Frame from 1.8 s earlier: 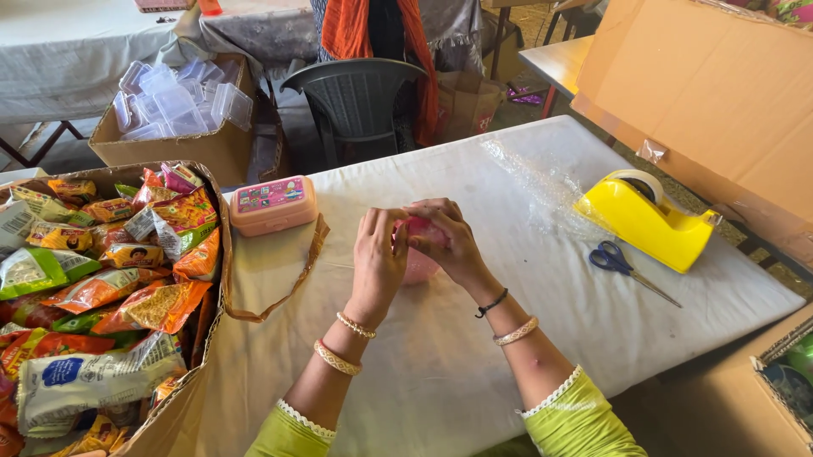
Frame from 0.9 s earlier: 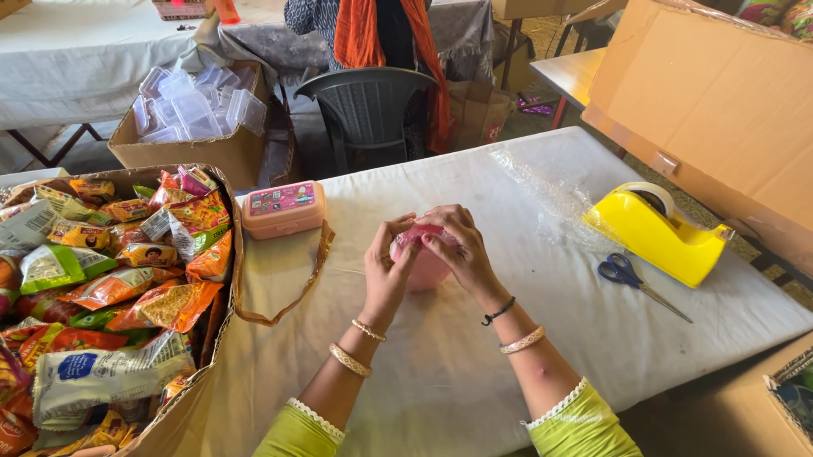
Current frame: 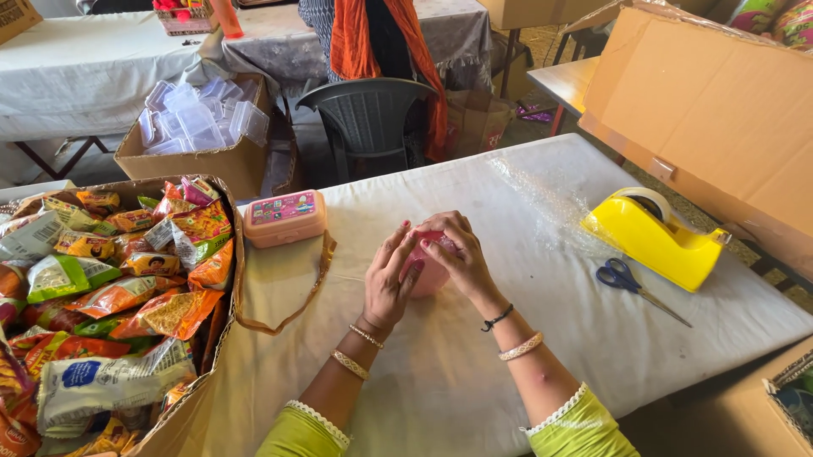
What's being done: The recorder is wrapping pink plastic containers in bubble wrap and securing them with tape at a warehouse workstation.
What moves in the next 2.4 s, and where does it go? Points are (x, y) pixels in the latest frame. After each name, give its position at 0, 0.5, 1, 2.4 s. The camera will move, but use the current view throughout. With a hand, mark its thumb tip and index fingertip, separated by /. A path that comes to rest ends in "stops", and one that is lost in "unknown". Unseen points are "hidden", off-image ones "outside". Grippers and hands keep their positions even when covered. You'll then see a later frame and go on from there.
right hand: (424, 241)/(421, 234) (424, 237)/(419, 234) (430, 236)/(426, 233) (719, 217)/(717, 217)

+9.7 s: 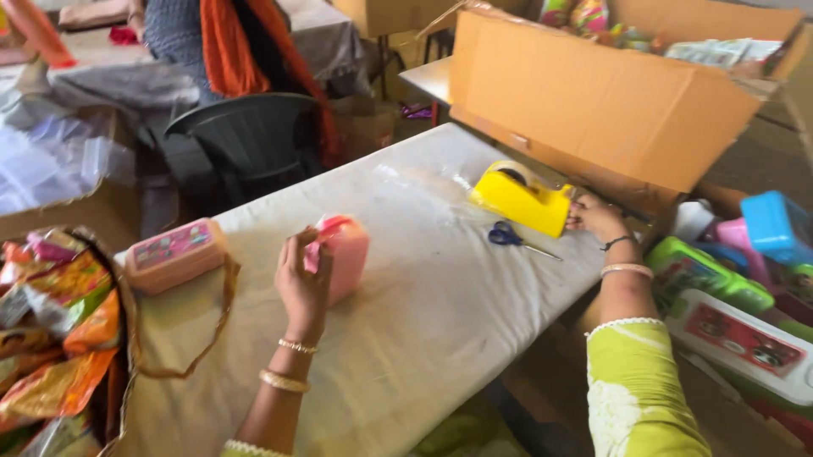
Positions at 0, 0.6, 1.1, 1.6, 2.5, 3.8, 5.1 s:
left hand: (323, 249)/(314, 237) (318, 249)/(311, 239) (325, 246)/(316, 235) (332, 248)/(316, 235) (325, 247)/(308, 234) (308, 242)/(300, 237) (325, 250)/(309, 222)
right hand: (571, 203)/(570, 208) (578, 191)/(576, 195) (577, 206)/(580, 207) (501, 200)/(502, 201) (325, 232)/(335, 230) (323, 241)/(311, 222) (331, 254)/(319, 225)

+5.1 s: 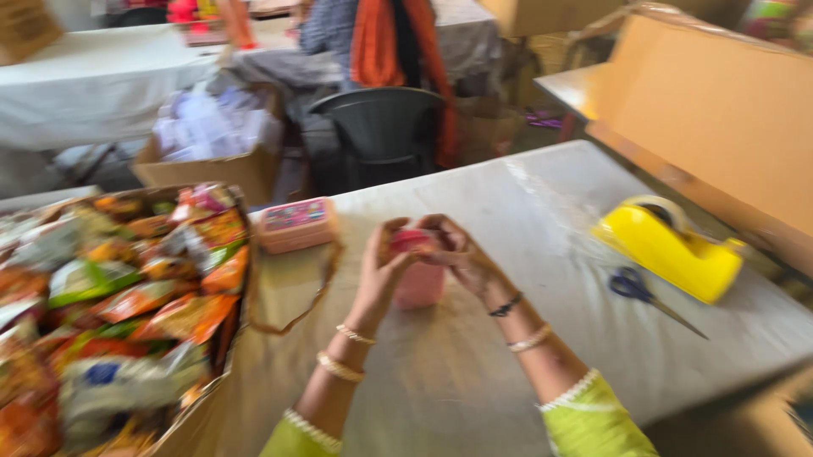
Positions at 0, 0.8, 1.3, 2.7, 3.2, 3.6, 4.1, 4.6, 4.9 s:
left hand: (418, 252)/(408, 221) (420, 254)/(412, 234) (413, 255)/(404, 238) (405, 256)/(402, 228) (414, 259)/(402, 226) (407, 254)/(402, 232) (408, 252)/(399, 228) stops
right hand: (422, 257)/(418, 226) (429, 241)/(425, 229) (441, 231)/(426, 228) (421, 255)/(410, 234) (419, 252)/(413, 234) (428, 254)/(421, 242) (412, 259)/(411, 244) (409, 254)/(413, 245) (413, 251)/(416, 237)

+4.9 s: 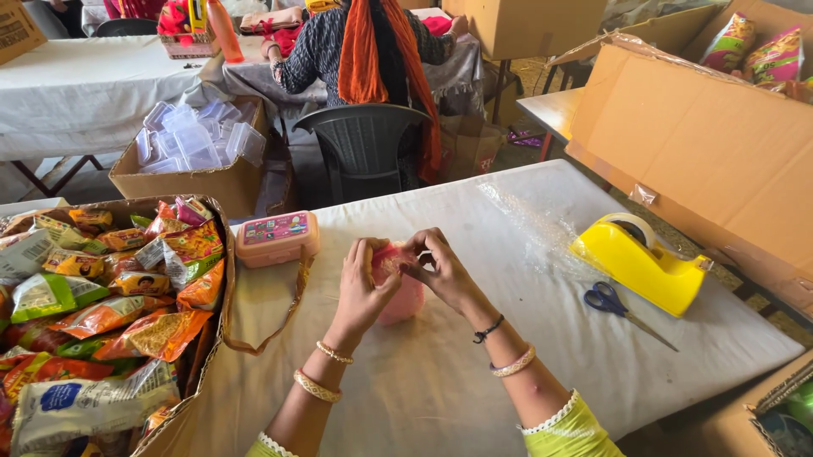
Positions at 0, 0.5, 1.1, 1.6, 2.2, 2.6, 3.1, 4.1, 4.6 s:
left hand: (394, 272)/(382, 246) (407, 267)/(391, 238) (404, 272)/(399, 235) (407, 277)/(407, 247) (413, 268)/(408, 252) (409, 270)/(405, 255) (401, 270)/(396, 255) (399, 271)/(395, 258) (405, 274)/(402, 259)
right hand: (400, 265)/(403, 251) (408, 264)/(396, 237) (406, 261)/(406, 237) (410, 257)/(415, 231) (414, 249)/(417, 227) (500, 234)/(505, 217) (699, 247)/(694, 249) (708, 247)/(716, 245) (699, 265)/(699, 272)

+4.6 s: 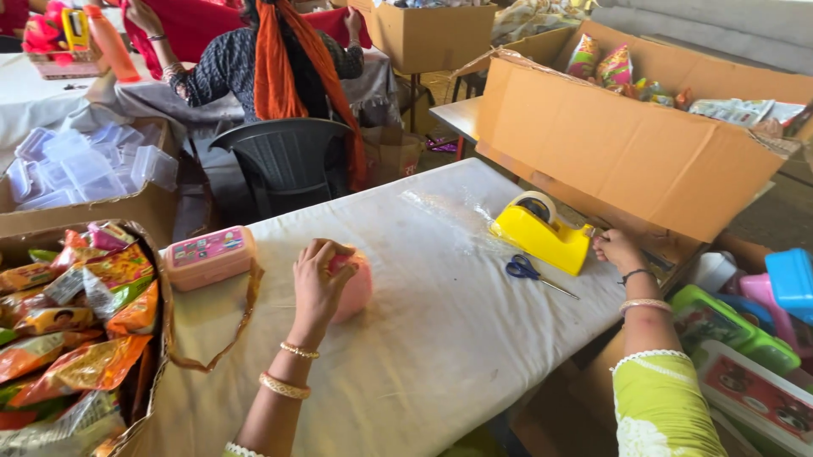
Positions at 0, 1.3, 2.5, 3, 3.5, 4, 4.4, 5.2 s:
pink lunch box in bubble wrap: (349, 284) (353, 281) (360, 280) (336, 273) (332, 260) (325, 263) (329, 259) (341, 256)
peach lunch box with cartoon lid: (211, 256) (211, 256) (211, 256) (211, 256) (211, 256) (211, 256) (211, 256) (243, 238)
left hand: (355, 267)/(351, 254) (353, 262)/(350, 255) (370, 273)/(354, 234) (338, 271)/(308, 226) (309, 266)/(293, 236) (291, 271)/(282, 258) (295, 273)/(284, 261) (226, 244)/(185, 267)
right hand: (591, 237)/(593, 243) (355, 261)/(358, 255) (355, 262)/(359, 252) (359, 233)/(346, 254) (361, 238)/(358, 235) (358, 246)/(361, 250) (358, 248)/(360, 235) (373, 237)/(376, 232)

